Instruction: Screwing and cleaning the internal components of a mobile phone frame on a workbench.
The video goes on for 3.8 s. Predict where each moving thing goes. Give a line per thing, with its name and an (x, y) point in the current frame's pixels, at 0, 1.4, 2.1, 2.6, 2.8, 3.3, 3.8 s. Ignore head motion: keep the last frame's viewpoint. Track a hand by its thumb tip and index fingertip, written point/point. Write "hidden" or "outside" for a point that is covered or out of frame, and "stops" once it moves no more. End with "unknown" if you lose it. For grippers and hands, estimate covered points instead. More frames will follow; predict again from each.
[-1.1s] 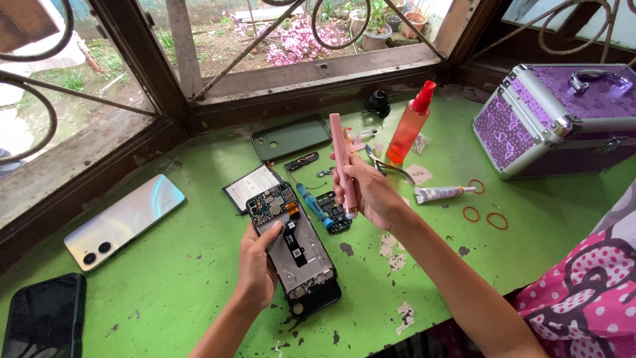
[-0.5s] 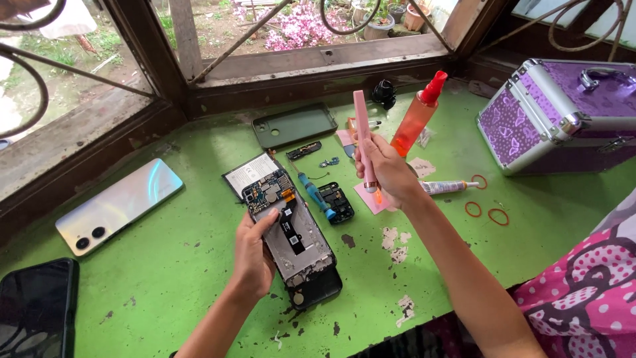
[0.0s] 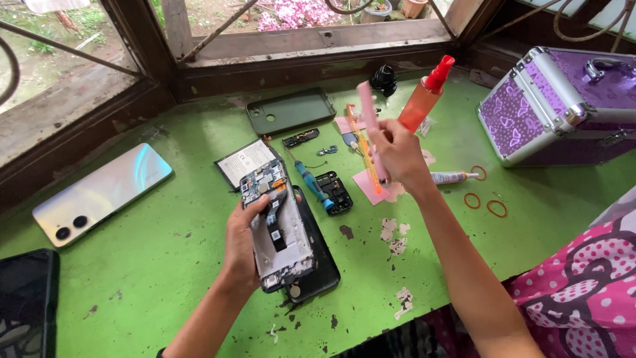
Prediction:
disassembled phone frame with circuit board: (277, 225) (249, 210) (246, 207) (249, 208) (253, 211) (270, 221) (277, 224)
pink electric screwdriver: (373, 132) (351, 158) (314, 146) stops
small metal shield plate: hidden (307, 240) (307, 240) (307, 217) (308, 207) (308, 181) (307, 176)
left hand: (265, 203)/(266, 195) (210, 179)/(254, 169) (207, 179)/(256, 167) (212, 179)/(261, 169) (214, 182)/(260, 172) (236, 184)/(283, 186) (261, 184)/(293, 185)
right hand: (366, 133)/(370, 132) (345, 163)/(350, 138) (317, 199)/(313, 197) (311, 242)/(305, 240) (311, 236)/(311, 233) (314, 194)/(313, 185) (309, 180)/(309, 169)

